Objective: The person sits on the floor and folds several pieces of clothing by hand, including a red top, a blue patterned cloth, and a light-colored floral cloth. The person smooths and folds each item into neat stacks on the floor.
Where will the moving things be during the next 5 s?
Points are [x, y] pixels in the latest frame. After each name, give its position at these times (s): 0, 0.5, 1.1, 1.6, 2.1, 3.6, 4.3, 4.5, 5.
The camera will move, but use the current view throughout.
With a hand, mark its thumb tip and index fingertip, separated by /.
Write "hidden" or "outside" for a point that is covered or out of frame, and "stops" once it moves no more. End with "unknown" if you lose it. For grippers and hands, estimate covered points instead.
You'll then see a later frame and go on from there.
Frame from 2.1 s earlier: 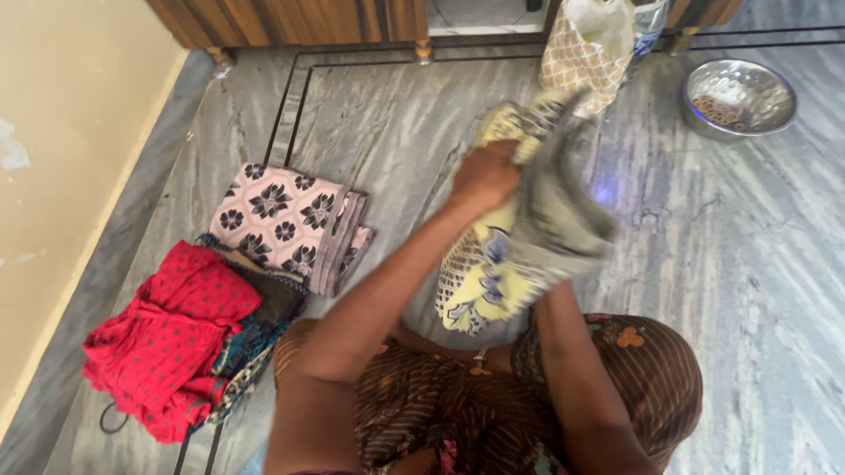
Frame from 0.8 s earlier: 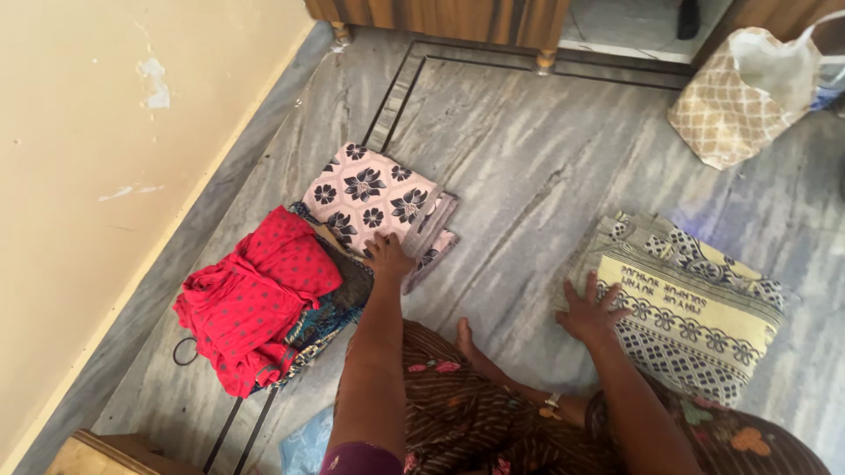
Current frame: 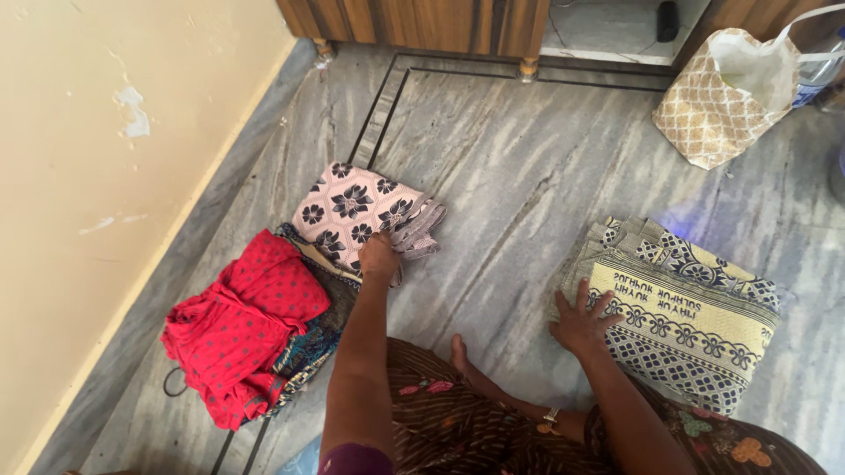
pink cloth with black flowers: [364, 216] [438, 207] outside [655, 300] [682, 303] stops
red dotted top: [244, 326] [244, 326] [244, 326] [244, 326] [244, 326] [232, 326] [472, 161] [525, 219] [544, 239]
left hand: [393, 250]/[384, 237] [408, 152]/[395, 139] [723, 143]/[741, 128] [462, 271]/[463, 267] [327, 293]/[307, 279] [230, 289]/[224, 286] [396, 168]/[387, 129] [452, 250]/[472, 228] [470, 266]/[460, 244]
right hand: [550, 323]/[559, 290] [525, 291]/[539, 272] outside [621, 289]/[647, 263] [568, 335]/[578, 299] outside [570, 162]/[523, 179] [578, 198]/[550, 193] [537, 225]/[554, 207]

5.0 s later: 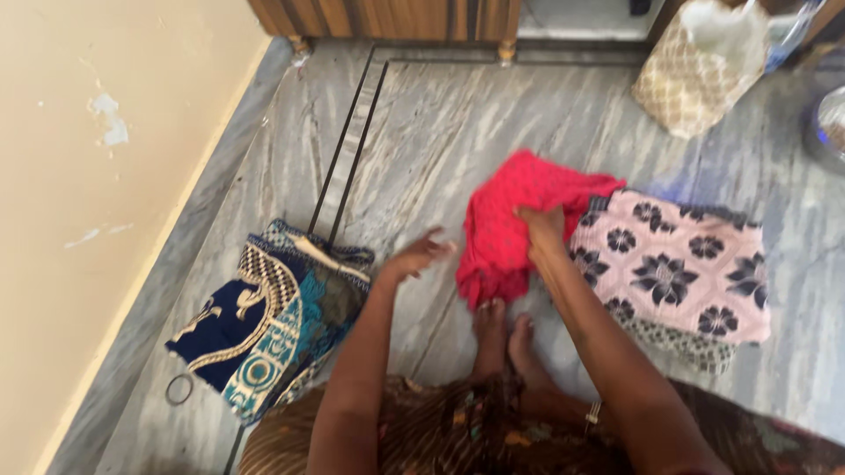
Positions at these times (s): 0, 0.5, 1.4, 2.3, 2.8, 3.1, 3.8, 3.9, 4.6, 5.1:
yellow and grey patterned blanket: [680, 344] [680, 344] [680, 344] [680, 344] [628, 376] hidden hidden hidden hidden hidden
pink cloth with black flowers: [671, 267] [671, 267] [671, 267] [666, 279] [711, 323] [732, 330] stops
red dotted top: [518, 222] [418, 209] [481, 242] [500, 220] stops
left hand: [451, 258]/[440, 236] [384, 218]/[366, 200] [317, 266]/[281, 242] [360, 329]/[341, 278] [342, 294]/[340, 276] [334, 286]/[331, 270] [353, 305]/[346, 288] [355, 302]/[347, 288] [452, 324]/[453, 307] [374, 300]/[362, 275]
right hand: [511, 209]/[526, 188] [472, 210]/[462, 197] [498, 259]/[485, 233] [558, 237]/[572, 217] [594, 273]/[601, 253] [522, 319]/[534, 315] [577, 246]/[584, 239] [587, 237]/[592, 233] [509, 312]/[511, 317] [501, 313]/[505, 328]

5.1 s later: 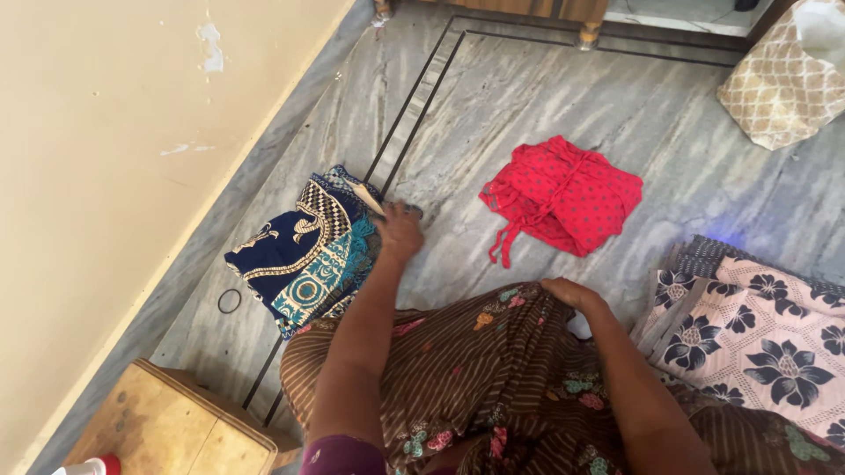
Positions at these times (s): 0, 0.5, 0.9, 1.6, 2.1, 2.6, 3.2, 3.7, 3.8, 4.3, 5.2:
red dotted top: [564, 195] [564, 195] [564, 195] [575, 219] [612, 194] [806, 343] stops
navy and teal patterned cloth: [306, 251] [306, 251] [306, 251] [306, 251] [306, 251] [306, 251] [306, 251] [306, 251] [306, 251] [308, 247] [465, 94]
left hand: [420, 236]/[415, 211] [368, 246]/[350, 221] [384, 257]/[357, 222] [528, 229]/[495, 207] [570, 196]/[579, 192] [715, 382]/[717, 379] [435, 223]/[421, 186] [385, 254]/[369, 215] [383, 245]/[366, 214] [366, 247]/[350, 232] outside
right hand: [535, 278]/[536, 294] [553, 262]/[560, 248] [566, 242]/[558, 207] [631, 222]/[660, 213] [654, 199]/[673, 152] outside [702, 261]/[697, 234] [564, 237]/[558, 221] [582, 230]/[575, 214] [613, 216]/[604, 196] [578, 219]/[570, 208]

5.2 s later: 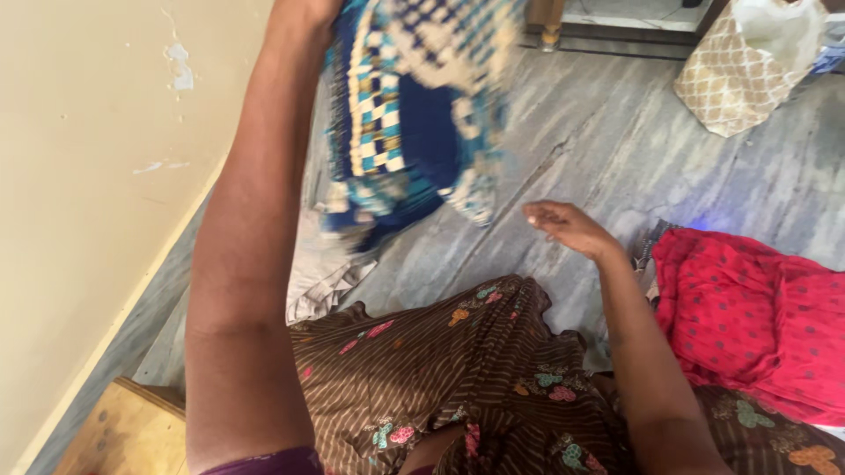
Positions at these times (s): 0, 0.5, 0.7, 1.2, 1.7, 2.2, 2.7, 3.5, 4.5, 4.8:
navy and teal patterned cloth: [409, 112] [527, 97] [507, 176] [479, 190] [505, 185] [500, 186] [759, 181] [777, 309] stops
plain pale beige cloth: [319, 274] [319, 274] [319, 274] [319, 274] [319, 274] [319, 274] [319, 274] [319, 274] [313, 258] [379, 248]
cream cloth with blue flowers: hidden [340, 222] [340, 222] [340, 222] [340, 222] [340, 222] [340, 222] [340, 222] [362, 224] [331, 259]
left hand: [320, 24]/[307, 24] [365, 36]/[370, 34] [386, 148]/[391, 148] [421, 154]/[413, 149] [490, 209]/[468, 185] [476, 215]/[471, 208] [660, 226]/[656, 202] [439, 235]/[431, 215] [367, 246]/[366, 239] [438, 277]/[441, 247]
right hand: [531, 219]/[525, 210] [635, 205]/[590, 187] [641, 220]/[603, 203] [571, 238]/[557, 241] [588, 222]/[590, 219] [543, 206]/[547, 195] outside [751, 308]/[754, 280] [559, 215]/[551, 198] [562, 225]/[549, 206]

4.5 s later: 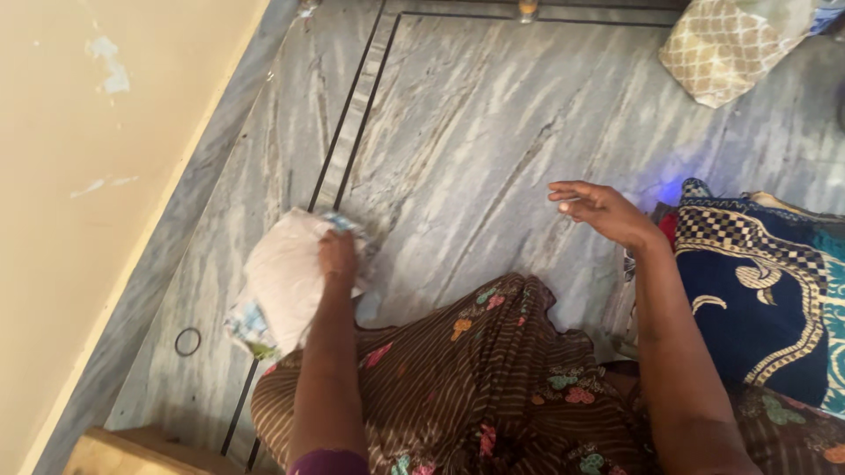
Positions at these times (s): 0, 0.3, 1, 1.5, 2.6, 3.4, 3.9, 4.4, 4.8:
plain pale beige cloth: [293, 274] [372, 265] [392, 267] [399, 267] [490, 309] [583, 180] [580, 197] [572, 245] [572, 245]
cream cloth with blue flowers: [343, 227] [314, 275] [322, 284] [322, 284] [322, 284] [322, 284] [368, 262] [359, 287] [353, 284]
left hand: [347, 244]/[346, 236] [427, 274]/[429, 242] [378, 259]/[341, 254] [379, 246]/[365, 234] [436, 217]/[429, 188] [434, 277]/[419, 233] [421, 260]/[438, 242] [411, 259]/[415, 243] [418, 271]/[422, 252]
right hand: [562, 210]/[550, 191] [565, 221]/[550, 200] [570, 223]/[557, 201] [561, 222]/[549, 202] [499, 249]/[487, 226] [588, 207]/[582, 200] [562, 237]/[573, 231] [567, 237]/[571, 238] [562, 241]/[564, 235]

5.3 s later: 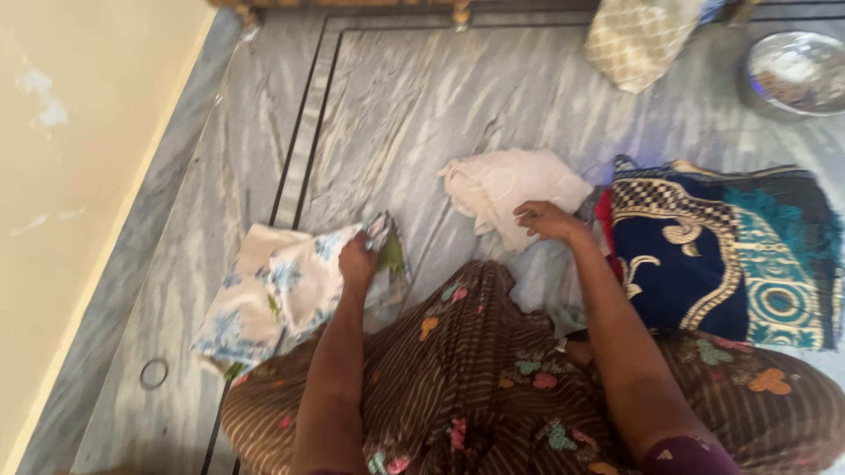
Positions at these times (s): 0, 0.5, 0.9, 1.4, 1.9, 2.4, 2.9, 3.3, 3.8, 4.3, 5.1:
cream cloth with blue flowers: [327, 274] [358, 252] [381, 247] [375, 239] [455, 151] [503, 182] stops
cream cloth with blue flowers: [242, 301] [242, 301] [242, 301] [242, 301] [242, 301] [242, 301] [251, 293] [246, 292] [246, 284] [248, 288] [383, 241]
left hand: [370, 251]/[369, 238] [377, 231]/[379, 221] [372, 220]/[370, 200] [436, 261]/[432, 226] [367, 231]/[367, 225] [313, 280]/[283, 264] [296, 275]/[291, 278] [312, 279]/[288, 274] [318, 263]/[297, 251] [289, 268]/[280, 264] [367, 264]/[341, 245]
right hand: [517, 223]/[515, 218] [455, 250]/[459, 232] [427, 239]/[431, 226] [432, 219]/[429, 213] [508, 150]/[503, 130] [521, 213]/[519, 183] [514, 219]/[514, 204] stops

